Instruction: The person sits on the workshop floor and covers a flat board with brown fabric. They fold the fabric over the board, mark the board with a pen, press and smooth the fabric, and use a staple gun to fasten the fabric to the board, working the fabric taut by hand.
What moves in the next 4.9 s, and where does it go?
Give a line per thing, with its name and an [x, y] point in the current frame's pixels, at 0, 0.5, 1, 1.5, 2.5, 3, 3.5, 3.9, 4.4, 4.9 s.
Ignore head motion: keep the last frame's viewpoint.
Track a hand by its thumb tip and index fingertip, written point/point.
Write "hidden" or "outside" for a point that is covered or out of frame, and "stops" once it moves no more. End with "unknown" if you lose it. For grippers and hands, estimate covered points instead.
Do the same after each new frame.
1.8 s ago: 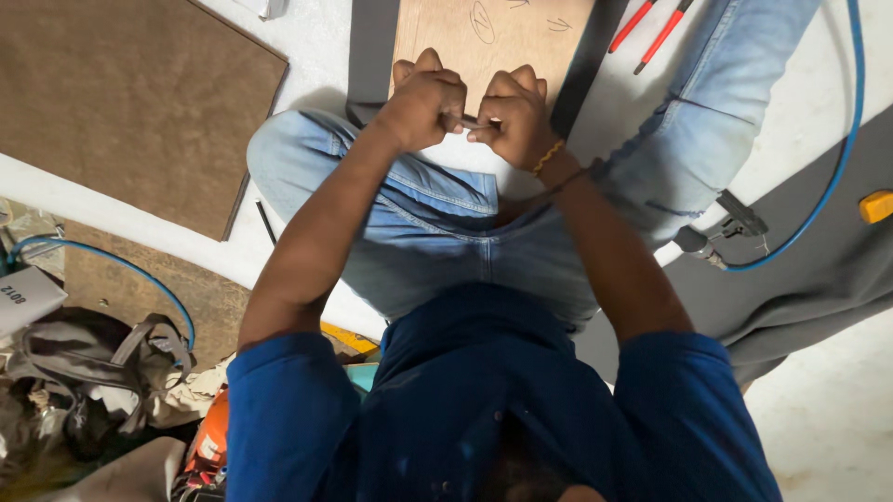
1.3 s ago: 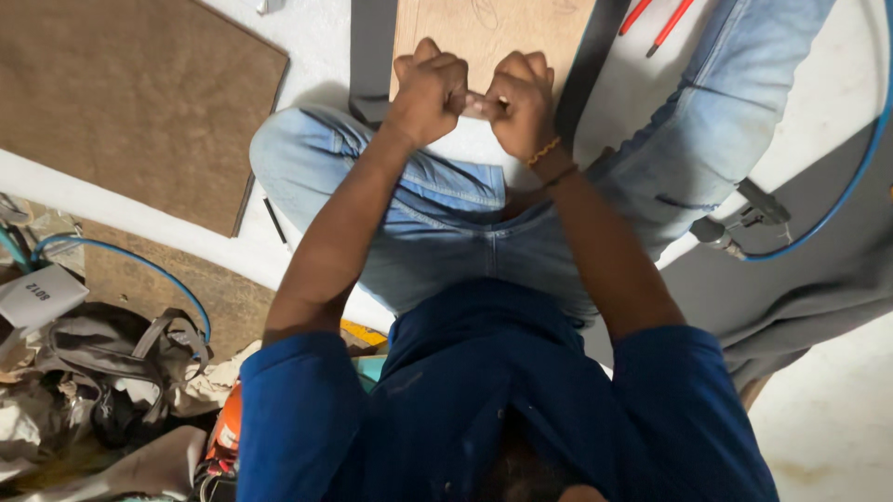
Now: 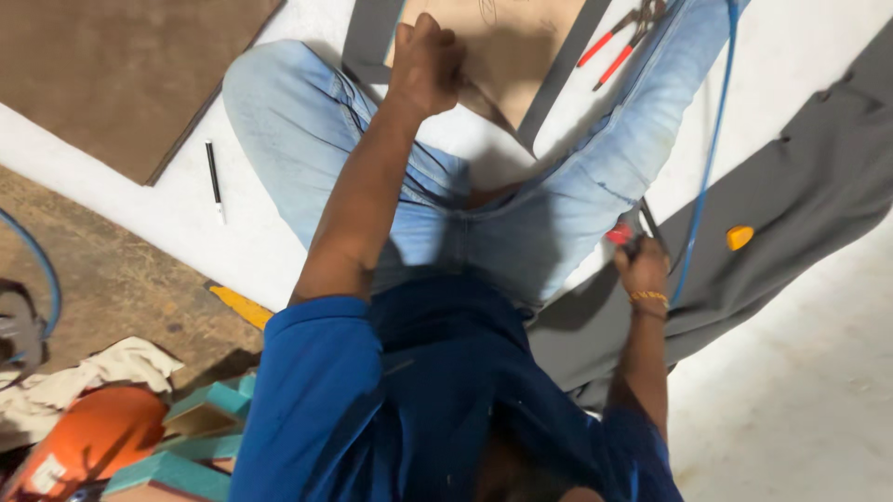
plywood board: [502, 35] [513, 33] [512, 16] [522, 14] [489, 21] [500, 17] [487, 23] [480, 24] [477, 33] [471, 54]
brown fabric with gray backing: [481, 98] [485, 102] [483, 102] [491, 107] [561, 59] outside outside outside outside outside
gray and red pneumatic staple gun: [635, 234] [627, 138] [524, 87] [519, 92] [663, 187] [683, 186] stops
left hand: [460, 76]/[458, 67] [461, 67]/outside [480, 70]/outside [480, 67]/outside [449, 70]/outside outside outside outside outside outside
right hand: [616, 249]/[637, 238] [647, 169]/[656, 125] [548, 120]/[546, 91] [544, 119]/[544, 86] [622, 202]/[649, 186] outside outside outside outside outside

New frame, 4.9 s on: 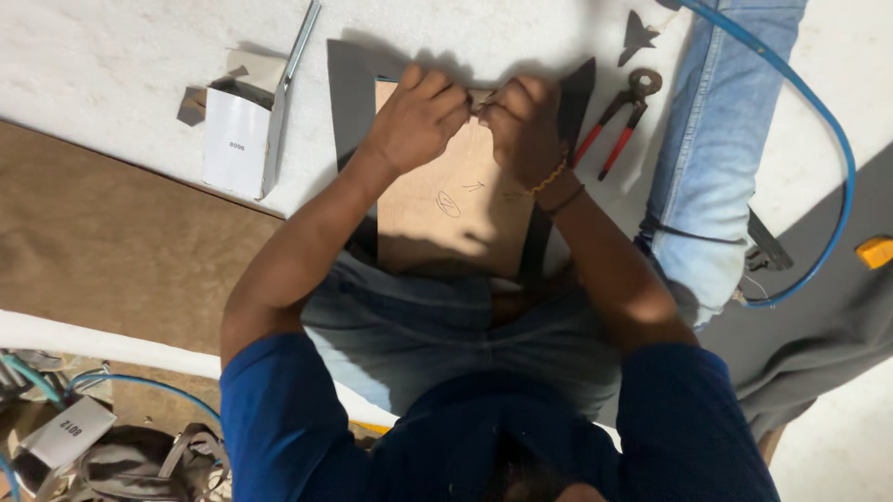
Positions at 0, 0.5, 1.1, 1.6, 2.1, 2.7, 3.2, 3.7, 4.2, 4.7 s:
plywood board: [458, 184] [462, 175] [474, 164] [478, 169] [472, 175] [473, 181] [480, 172] [444, 212] [444, 212] [459, 184]
brown fabric with gray backing: [480, 100] [478, 88] [489, 80] [496, 85] [475, 84] [468, 82] [487, 85] [445, 157] [445, 157] [545, 181]
gray and red pneumatic staple gun: [762, 248] [762, 248] [742, 231] [883, 271] [552, 104] [543, 111] [798, 117] [745, 235] [726, 242] [725, 254]
left hand: [460, 117]/[458, 110] [471, 143]/[468, 91] [481, 131]/[474, 80] [494, 131]/[488, 74] [496, 136]/[489, 88] [499, 138]/[491, 91] [495, 135]/[488, 85] [514, 305]/[516, 290] outside [360, 212]/[364, 188]
right hand: [483, 118]/[482, 114] [521, 152]/[514, 134] [692, 246]/[733, 223] [869, 280]/[855, 274] [595, 142]/[590, 95] [586, 143]/[578, 107] [823, 175]/[871, 120] [701, 247]/[726, 227] [730, 243]/[756, 233] [651, 240]/[659, 225]

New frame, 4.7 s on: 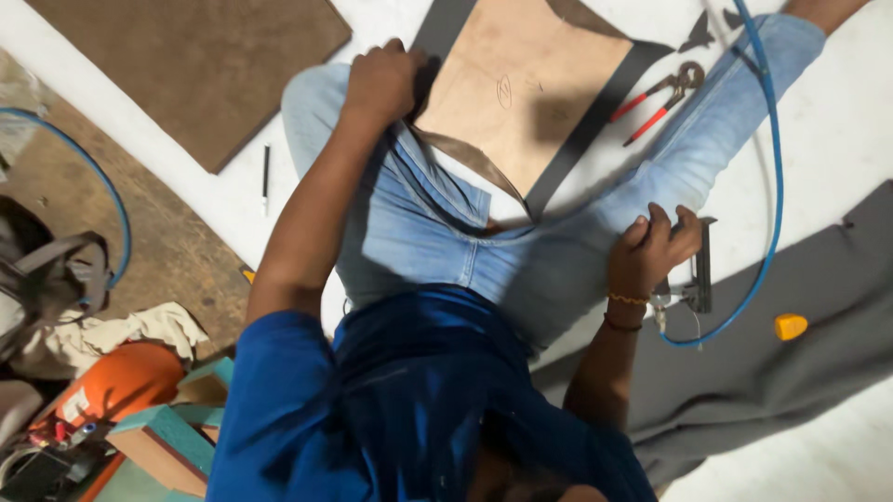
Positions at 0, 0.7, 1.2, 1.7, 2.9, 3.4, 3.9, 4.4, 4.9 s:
plywood board: [516, 91] [515, 81] [516, 76] [512, 80] [546, 55] [552, 55] [545, 78] [538, 80] [512, 74]
brown fabric with gray backing: [579, 132] [585, 126] [579, 118] [586, 113] [551, 46] [561, 36] [545, 77] [535, 84] [514, 70]
left hand: [416, 80]/[430, 63] outside [424, 45]/[406, 18] [437, 32]/[412, 21] [546, 61]/[533, 10] [528, 114]/outside [548, 55]/[548, 1] [575, 56]/outside [524, 13]/outside
right hand: [642, 217]/[653, 207] [643, 212]/[651, 200] [552, 145]/[574, 117] [518, 149]/[553, 110] [500, 113]/[506, 78] [579, 62]/[562, 63] [605, 56]/[570, 51] [578, 73]/[547, 68] [562, 58]/[538, 56]

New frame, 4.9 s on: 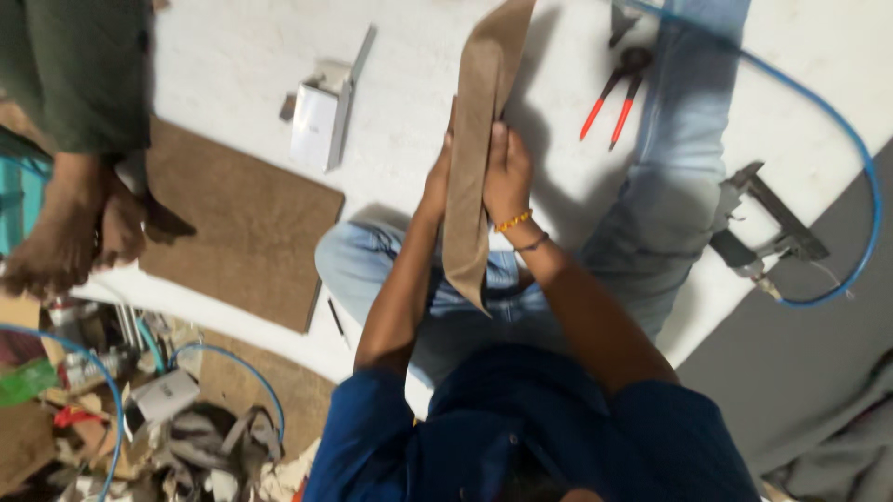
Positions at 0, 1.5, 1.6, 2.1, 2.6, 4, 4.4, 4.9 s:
plywood board: [474, 153] [479, 150] [481, 160] [497, 153] [465, 156] [462, 165] [462, 157] [455, 167]
brown fabric with gray backing: [472, 153] [477, 150] [481, 160] [493, 166] [461, 163] [441, 184] [428, 183] [427, 187]
gray and red pneumatic staple gun: [758, 223] [758, 223] [758, 223] [758, 223] [758, 223] [810, 180] [710, 86] [498, 156]
left hand: [450, 116]/[464, 89] [474, 163]/[454, 108] [490, 183]/[481, 129] [512, 110]/[498, 48] [462, 111]/[455, 65] [438, 140]/[431, 104] [431, 133]/[420, 103] [429, 142]/[423, 94]
right hand: [501, 127]/[485, 131] [498, 129]/[486, 134] [497, 133]/[484, 136] [517, 137]/[500, 129] [485, 138]/[471, 135] [794, 231]/[804, 221] [660, 97]/[744, 63] [498, 182]/[498, 162]

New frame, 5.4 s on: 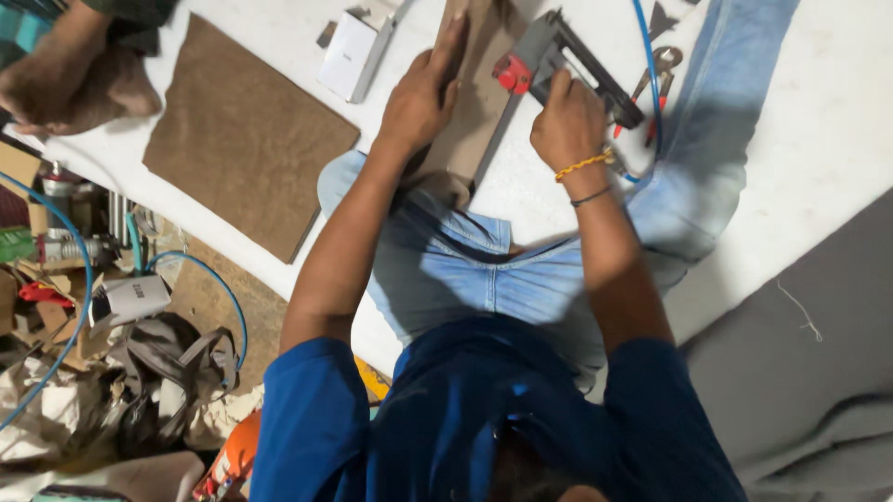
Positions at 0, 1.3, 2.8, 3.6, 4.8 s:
plywood board: [467, 112] [507, 139] [487, 159] [480, 160] [477, 156]
brown fabric with gray backing: [449, 112] [504, 140] [484, 165] [476, 166] [454, 159]
gray and red pneumatic staple gun: [561, 70] [588, 100] stops
left hand: [453, 89]/[450, 22] [491, 109]/[480, 71] [485, 62]/[515, 40] [479, 68]/[481, 31] [449, 112]/[445, 47]
right hand: [550, 107]/[558, 80] [539, 3]/[518, 23] [521, 78]/[506, 79] [508, 72]/[499, 89] [471, 87]/[475, 53]

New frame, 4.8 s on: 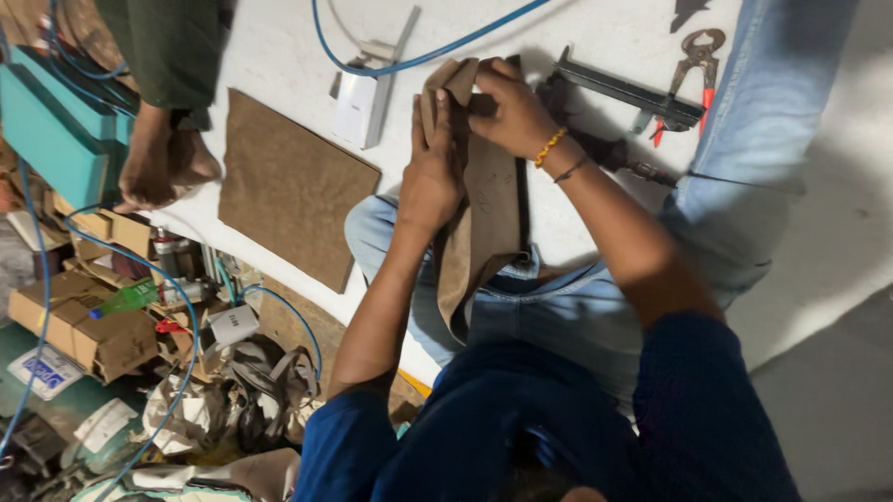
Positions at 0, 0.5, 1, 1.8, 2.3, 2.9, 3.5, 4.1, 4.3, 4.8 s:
plywood board: [491, 188] [493, 185] [495, 183] [488, 193] [488, 181] [495, 169] [503, 179] [492, 174] [487, 172] [483, 171]
brown fabric with gray backing: [467, 195] [470, 192] [472, 193] [466, 195] [465, 190] [491, 177] [500, 187] [478, 177] [468, 182] [453, 181]
gray and red pneumatic staple gun: [600, 112] [600, 112] [590, 106] [502, 86] [565, 68] [601, 123] [601, 123] [601, 123] [577, 115] [554, 65]
left hand: [455, 150]/[438, 90] [459, 152]/[445, 85] [456, 147]/[452, 82] [444, 154]/[447, 117] [449, 145]/[439, 81] [499, 103]/[461, 54] [482, 109]/[471, 61] [466, 138]/[460, 74] [451, 141]/[451, 78] [444, 133]/[440, 79]
right hand: [478, 116]/[475, 82] [474, 66]/[459, 49] [578, 149]/[581, 127] [529, 126]/[525, 102] [571, 120]/[587, 78] [509, 59]/[493, 72] [526, 74]/[512, 84] [496, 88]/[509, 100] [557, 161]/[576, 129] [559, 111]/[577, 76]

